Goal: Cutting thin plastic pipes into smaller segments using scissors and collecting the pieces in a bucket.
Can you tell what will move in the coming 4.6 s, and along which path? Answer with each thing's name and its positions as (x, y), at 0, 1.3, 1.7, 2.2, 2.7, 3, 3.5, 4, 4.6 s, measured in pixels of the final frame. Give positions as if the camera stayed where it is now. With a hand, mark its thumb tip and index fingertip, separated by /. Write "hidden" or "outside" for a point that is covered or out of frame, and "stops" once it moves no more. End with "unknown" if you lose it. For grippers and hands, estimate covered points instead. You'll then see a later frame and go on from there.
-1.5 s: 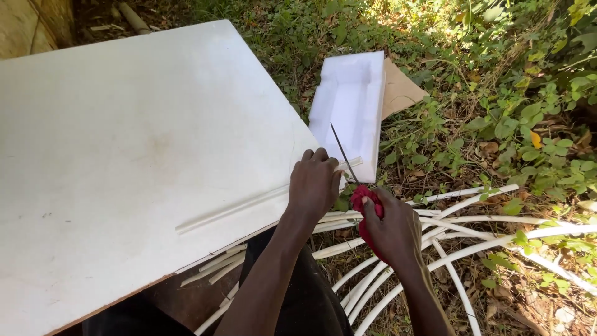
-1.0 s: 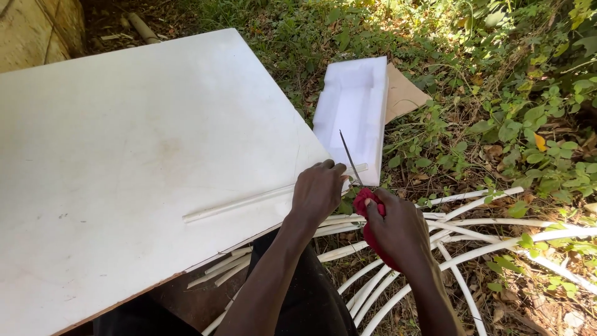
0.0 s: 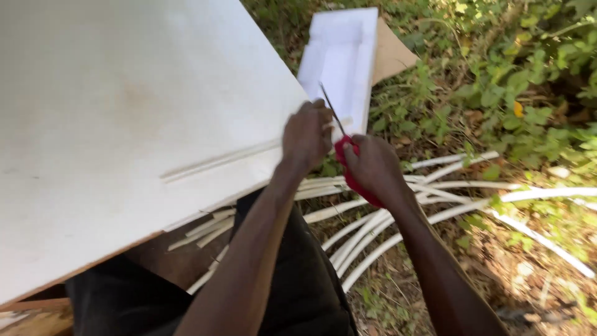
hacksaw blade with red cloth grip: (345, 141) (366, 157) (346, 128) (348, 134) (359, 152) (363, 155) (363, 152) (352, 139) (358, 168)
right hand: (346, 145)/(349, 155) (370, 166)/(372, 170) (348, 137)/(349, 146) (356, 139)/(343, 151) (362, 159)/(363, 180) (366, 162)/(367, 177) (362, 158)/(363, 165) (350, 146)/(356, 158) (356, 171)/(355, 195)

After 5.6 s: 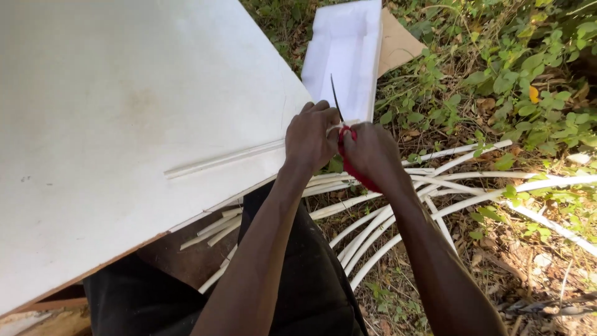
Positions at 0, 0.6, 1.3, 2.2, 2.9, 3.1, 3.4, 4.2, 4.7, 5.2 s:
hacksaw blade with red cloth grip: (345, 132) (356, 160) (344, 137) (401, 146) (259, 99) (181, 122) (131, 148) (122, 119) (127, 122) (122, 127)
short white plastic pipe: (262, 148) (260, 146) (258, 151) (248, 153) (193, 114) (152, 135) (119, 151) (95, 126) (102, 125) (101, 125)
left hand: (337, 130)/(338, 128) (335, 125)/(337, 123) (331, 125)/(332, 121) (327, 132)/(331, 128) (191, 154)/(205, 146) (156, 165)/(175, 160) (111, 173)/(134, 168) (138, 209)/(129, 202) (144, 217)/(140, 210) (118, 226)/(128, 220)
right hand: (343, 139)/(344, 152) (357, 165)/(355, 182) (347, 139)/(346, 158) (407, 150)/(389, 163) (262, 103)/(267, 115) (164, 116)/(182, 138) (112, 148)/(140, 160) (99, 137)/(111, 142) (109, 147)/(117, 141) (110, 151)/(117, 149)

